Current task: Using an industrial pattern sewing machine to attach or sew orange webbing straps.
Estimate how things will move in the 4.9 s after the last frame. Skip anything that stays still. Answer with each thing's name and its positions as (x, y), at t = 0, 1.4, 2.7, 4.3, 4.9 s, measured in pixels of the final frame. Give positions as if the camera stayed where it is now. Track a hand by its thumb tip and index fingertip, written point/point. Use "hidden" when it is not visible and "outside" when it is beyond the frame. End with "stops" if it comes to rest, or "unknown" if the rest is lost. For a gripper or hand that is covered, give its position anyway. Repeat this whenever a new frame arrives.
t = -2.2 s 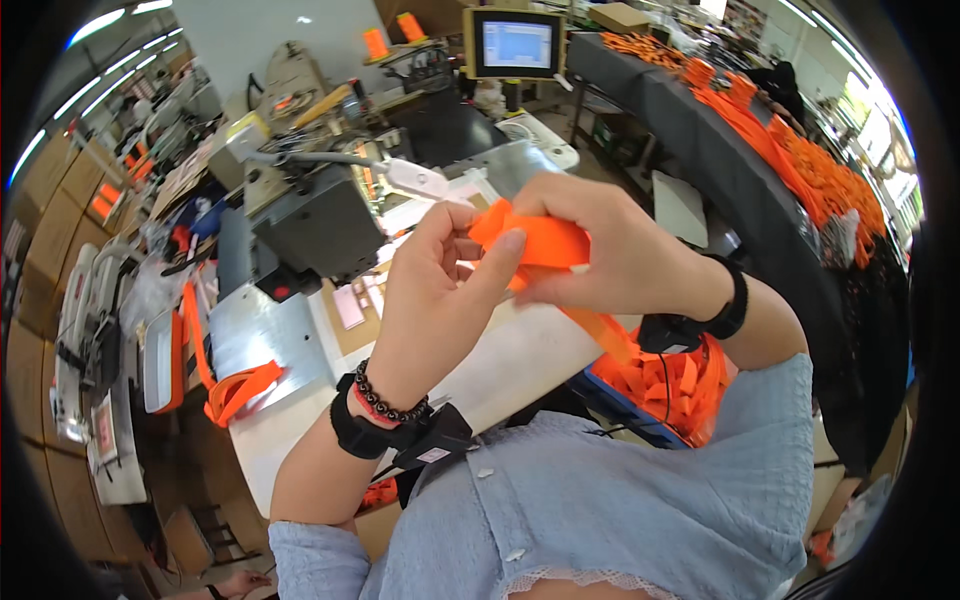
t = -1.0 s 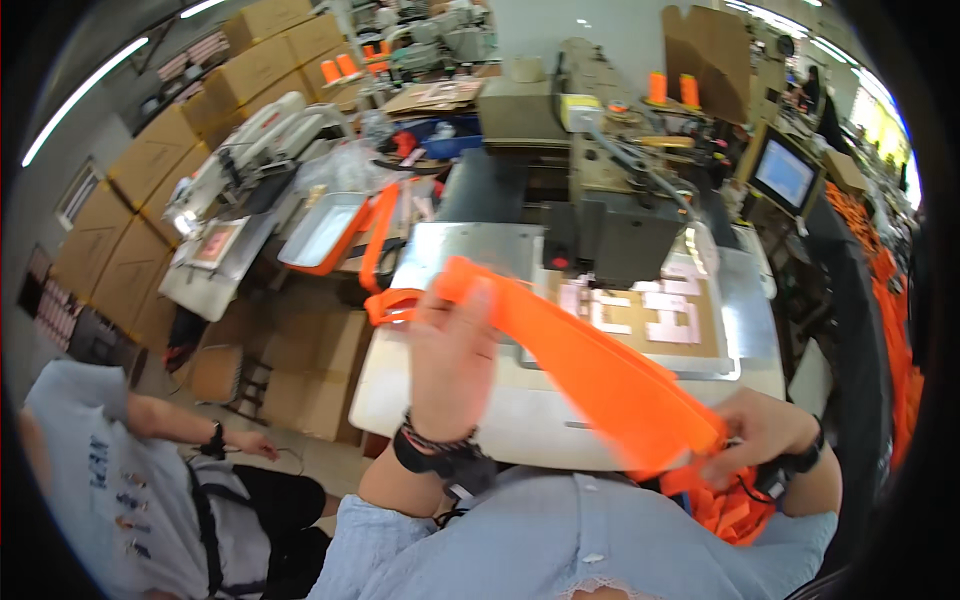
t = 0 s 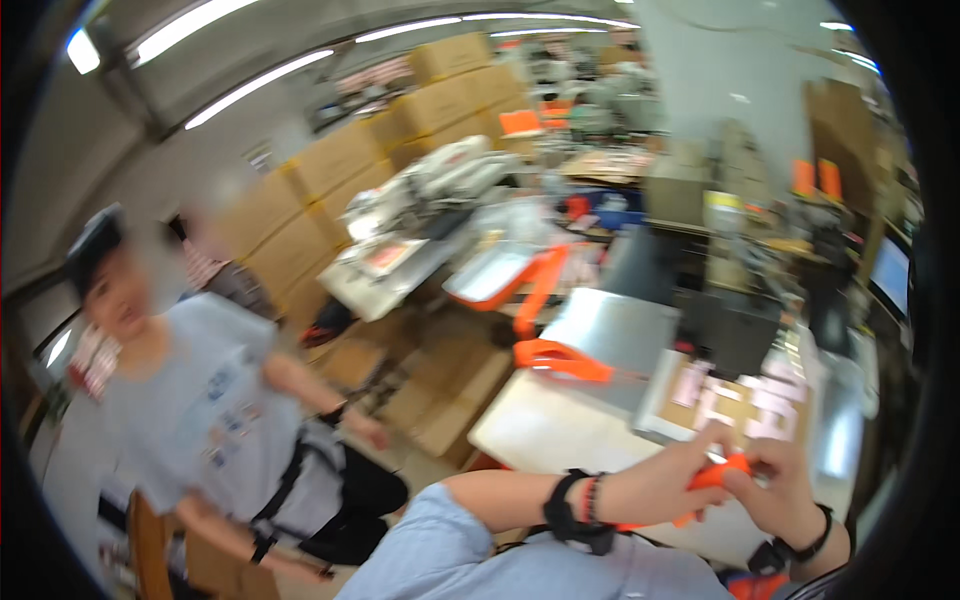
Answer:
orange zipper strap with webbing: (717, 475) (671, 439) (761, 499) (719, 530) (750, 492)
left hand: (724, 490)/(729, 452) (557, 391)/(560, 385) (707, 534)/(743, 515) (701, 461)/(714, 412) (708, 457)/(715, 412)
right hand: (728, 480)/(737, 476) (780, 489)/(780, 487) (758, 435)/(762, 441) (725, 410)/(738, 415) (764, 432)/(774, 424)

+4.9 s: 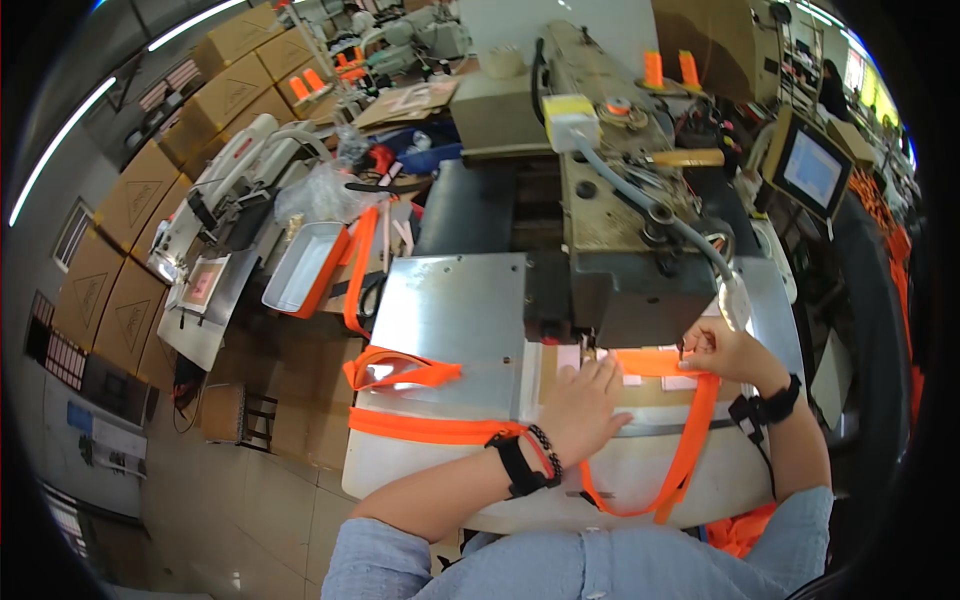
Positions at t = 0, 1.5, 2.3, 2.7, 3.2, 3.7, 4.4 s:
orange zipper strap with webbing: (690, 438) (697, 417) (704, 409) (702, 375) (714, 391) (675, 370) (631, 394)
left hand: (624, 415)/(614, 363) (602, 407)/(600, 357) (606, 399)/(609, 367) (618, 398)/(618, 361) (616, 401)/(616, 359) (614, 404)/(616, 363) (590, 409)/(603, 369)
right hand: (683, 367)/(692, 354) (624, 515)/(616, 494) (604, 473)/(599, 446) (650, 456)/(641, 434) (629, 477)/(627, 458) (675, 443)/(670, 434) (648, 402)/(641, 379)

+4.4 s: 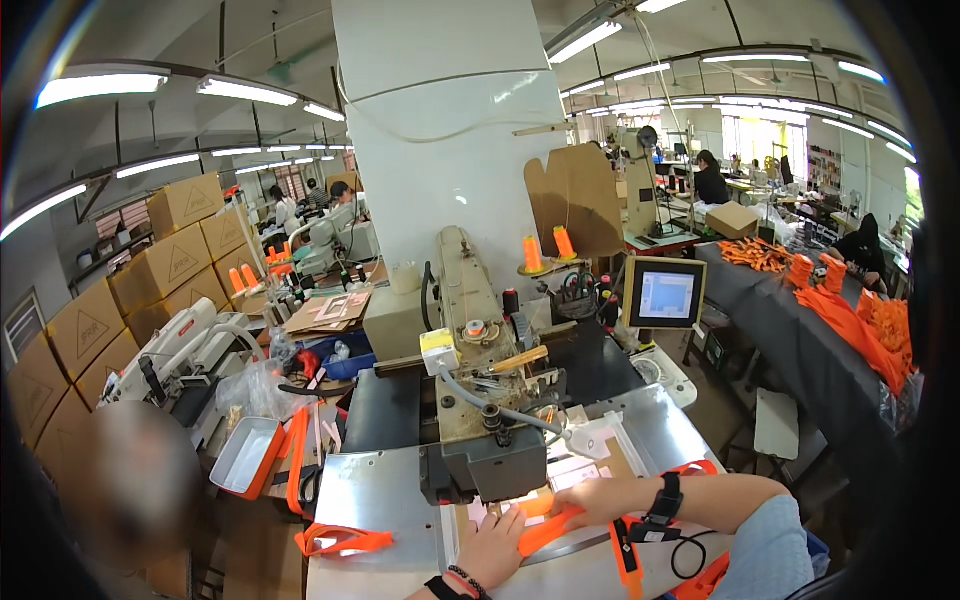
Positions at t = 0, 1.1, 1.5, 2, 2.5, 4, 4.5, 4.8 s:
orange zipper strap with webbing: (552, 525) (541, 505) (542, 508) (575, 499) (582, 498) (599, 477) (586, 474) (623, 440)
right hand: (568, 527)/(558, 512) (536, 504)/(550, 499) (535, 508)/(545, 493) (535, 504)/(549, 495) (531, 503)/(545, 500) (642, 537)/(618, 542) (583, 521)/(587, 508) (551, 494)/(557, 490)

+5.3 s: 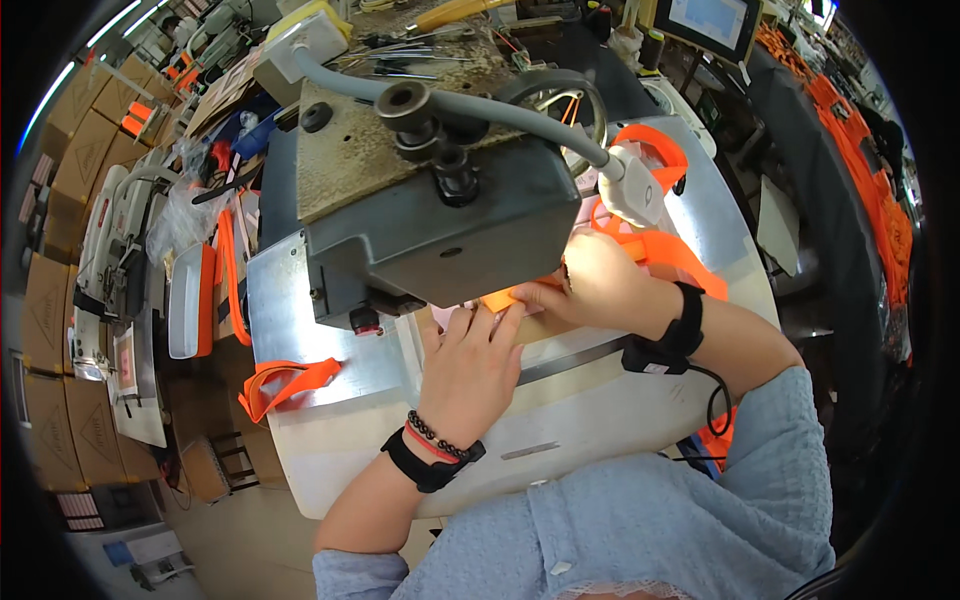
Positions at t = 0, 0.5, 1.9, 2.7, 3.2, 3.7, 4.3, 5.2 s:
orange zipper strap with webbing: (645, 244) (653, 247) (654, 235) (648, 236) (645, 241) (627, 245) (611, 260) (612, 255)
left hand: (513, 354)/(518, 304) (518, 357)/(521, 313) (521, 355)/(516, 309) (515, 350)/(506, 300) (512, 357)/(507, 299) (509, 351)/(501, 301) (529, 339)/(522, 285) (541, 351)/(532, 289)
right hand: (529, 294)/(538, 276) (536, 304)/(551, 292) (529, 277)/(544, 278) (533, 285)/(546, 286) (531, 290)/(544, 287) (691, 262)/(679, 278) (628, 259)/(637, 233) (647, 242)/(642, 229)

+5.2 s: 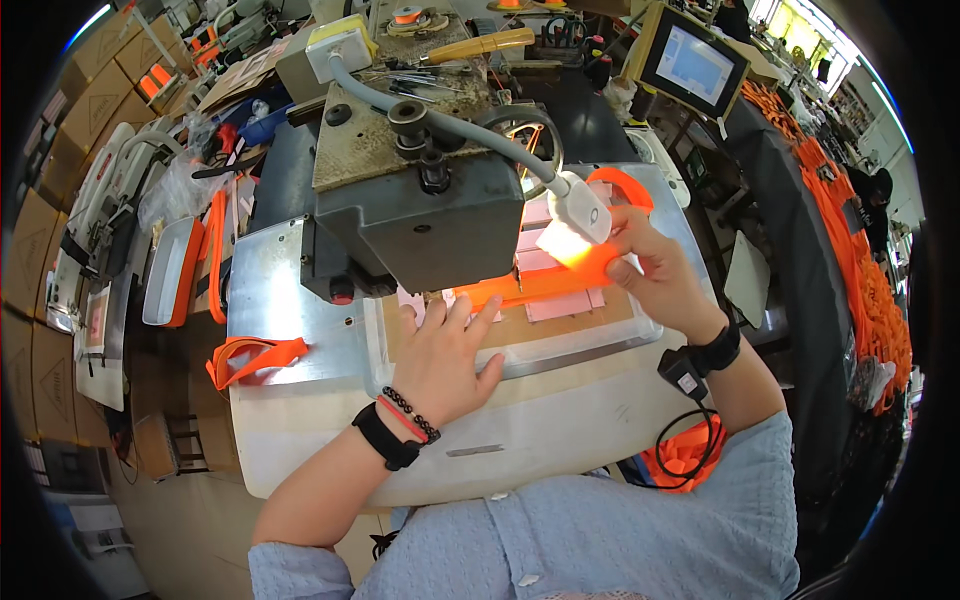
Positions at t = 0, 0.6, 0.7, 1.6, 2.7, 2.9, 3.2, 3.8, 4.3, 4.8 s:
orange zipper strap with webbing: (570, 277) (505, 292) (564, 248) (576, 257) stops
left hand: (496, 361)/(494, 302) (499, 360)/(489, 318) (502, 359)/(492, 316) (466, 379)/(489, 319) (449, 356)/(461, 305) (451, 354)/(465, 304) (443, 348)/(466, 305) (440, 349)/(462, 305) (458, 364)/(462, 305) (456, 361)/(465, 305)
right hand: (603, 267)/(600, 255) (527, 306)/(519, 275) (503, 315)/(495, 281) (487, 298)/(490, 283) (482, 298)/(494, 287) (485, 298)/(494, 288) (487, 297)/(496, 283) (514, 318)/(494, 302) stops

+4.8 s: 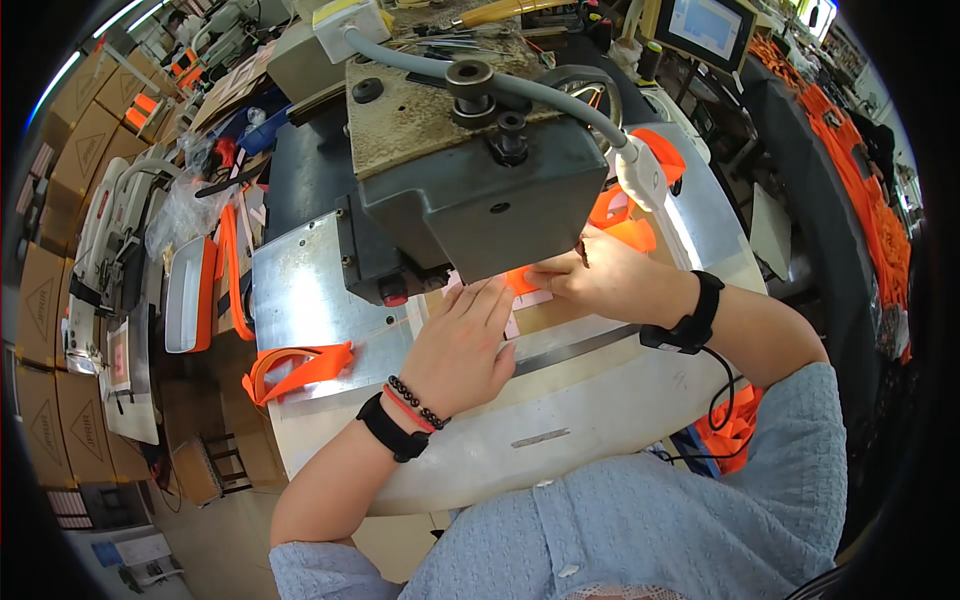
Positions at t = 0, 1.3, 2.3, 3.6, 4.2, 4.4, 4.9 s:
orange zipper strap with webbing: (622, 232) (607, 198) (490, 359) (344, 308) stops
orange zipper strap with webbing: hidden hidden hidden hidden (778, 373) (855, 360) (898, 338)
left hand: (506, 347)/(510, 288) (486, 349)/(504, 298) (487, 416)/(465, 368) (518, 453)/(528, 420) (501, 445)/(509, 419) (571, 443)/(590, 408) (703, 382)/(692, 308)
right hand: (564, 291)/(538, 279) (555, 265)/(537, 253) (484, 347)/(472, 368) (762, 420)/(762, 417) (800, 351)/(799, 342) (888, 344)/(887, 317) unknown

